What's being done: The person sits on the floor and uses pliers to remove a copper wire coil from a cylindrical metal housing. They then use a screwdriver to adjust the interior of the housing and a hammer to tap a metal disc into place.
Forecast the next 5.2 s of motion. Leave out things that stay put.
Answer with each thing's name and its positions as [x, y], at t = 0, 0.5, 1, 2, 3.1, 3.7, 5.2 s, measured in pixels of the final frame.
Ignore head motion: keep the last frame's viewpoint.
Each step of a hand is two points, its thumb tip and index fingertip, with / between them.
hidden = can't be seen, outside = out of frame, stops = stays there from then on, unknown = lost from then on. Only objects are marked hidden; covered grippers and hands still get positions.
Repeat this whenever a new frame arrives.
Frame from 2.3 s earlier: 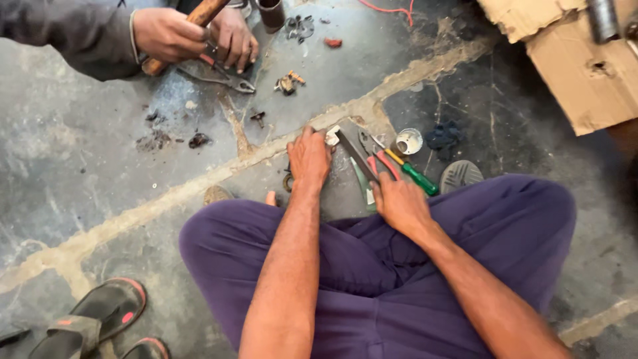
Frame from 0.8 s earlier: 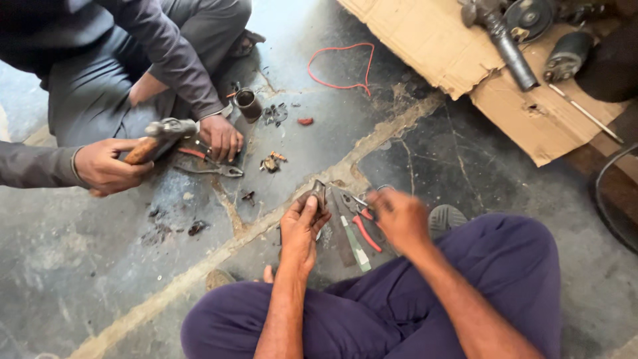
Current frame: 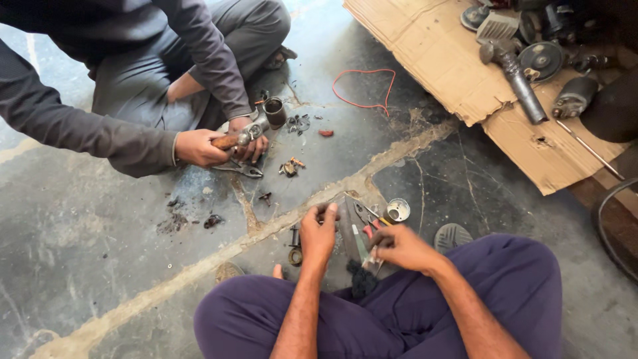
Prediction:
cylindrical metal housing: [398, 210] [398, 210] [398, 210] [390, 223] [376, 243] [367, 258] [368, 241]
left hand: [336, 208]/[336, 209] [335, 207]/[332, 205] [286, 226]/[287, 213] [320, 258]/[319, 233] [339, 229]/[344, 223] [351, 235]/[371, 246] [347, 221]/[370, 239]
right hand: [381, 238]/[377, 230] [369, 236]/[368, 220] [382, 231]/[384, 218] [376, 238]/[387, 217] [364, 258]/[386, 225] [357, 268]/[389, 242] [359, 256]/[373, 237]

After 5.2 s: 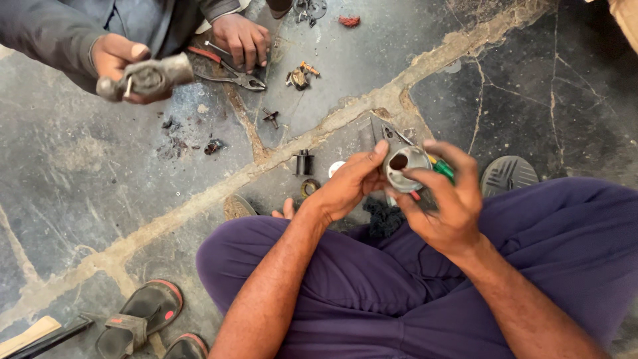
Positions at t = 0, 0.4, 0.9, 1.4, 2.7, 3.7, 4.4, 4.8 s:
cylindrical metal housing: [407, 169] [403, 152] [379, 133] [347, 112] [363, 140] [363, 131] stops
small metal disc with copper contact: [337, 170] [337, 170] [337, 170] [337, 170] [378, 147] [387, 139] [408, 150] [412, 141]
left hand: [379, 142]/[410, 164] [377, 139]/[402, 150] [390, 150]/[373, 107] [336, 117]/[333, 87] [353, 114]/[361, 132] [350, 113]/[359, 120] [338, 109]/[358, 117] [337, 107]/[353, 120]
right hand: [392, 191]/[413, 170] [396, 175]/[402, 166] [412, 156]/[408, 145] [398, 159]/[398, 146] [373, 152]/[380, 136] [396, 139]/[393, 130] [404, 144]/[393, 134] [405, 147]/[403, 122]

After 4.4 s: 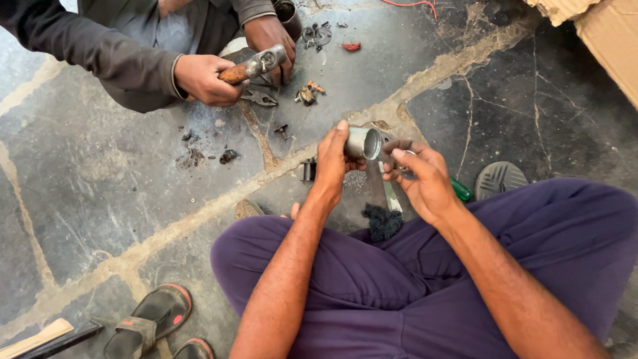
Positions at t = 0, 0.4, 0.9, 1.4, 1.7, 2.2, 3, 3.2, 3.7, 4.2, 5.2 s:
cylindrical metal housing: [363, 143] [360, 141] [368, 146] [369, 152] [371, 154] [349, 137] [305, 144] [308, 147] [316, 151] [309, 136] [308, 143]
small metal disc with copper contact: [404, 157] [407, 149] [392, 151] [379, 159] [379, 162] [389, 144] [354, 188] stops
left hand: [341, 124]/[359, 132] [340, 122]/[355, 134] [347, 125]/[361, 137] [354, 127]/[369, 147] [357, 128]/[369, 149] [324, 117]/[353, 136] [279, 116]/[324, 123] [277, 117]/[329, 128] [280, 120]/[337, 133] [270, 118]/[325, 120] [264, 125]/[333, 125]
right hand: [401, 153]/[391, 145] [402, 157]/[399, 135] [392, 160]/[394, 137] [382, 168]/[382, 148] [384, 170]/[383, 151] [388, 158]/[395, 138] [361, 192]/[361, 182] stops

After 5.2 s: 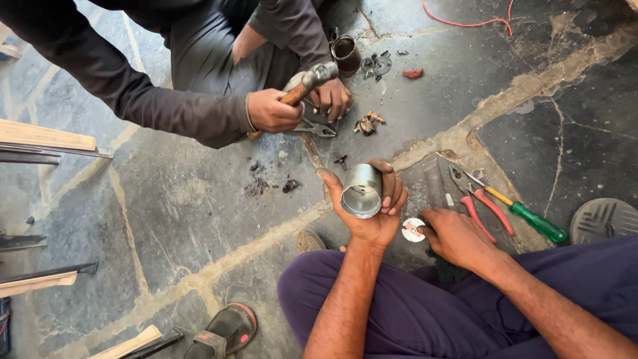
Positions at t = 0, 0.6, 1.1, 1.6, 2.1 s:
cylindrical metal housing: [362, 190] [407, 171] [451, 179] [542, 136] [536, 143]
left hand: [317, 172]/[388, 173] [429, 178]/[391, 149] [435, 196]/[438, 150] [430, 172]/[391, 136] [422, 172]/[385, 138]
right hand: [421, 231]/[420, 219] [430, 205]/[433, 181] [436, 193]/[448, 153] [516, 153]/[541, 112] [514, 152]/[539, 111]

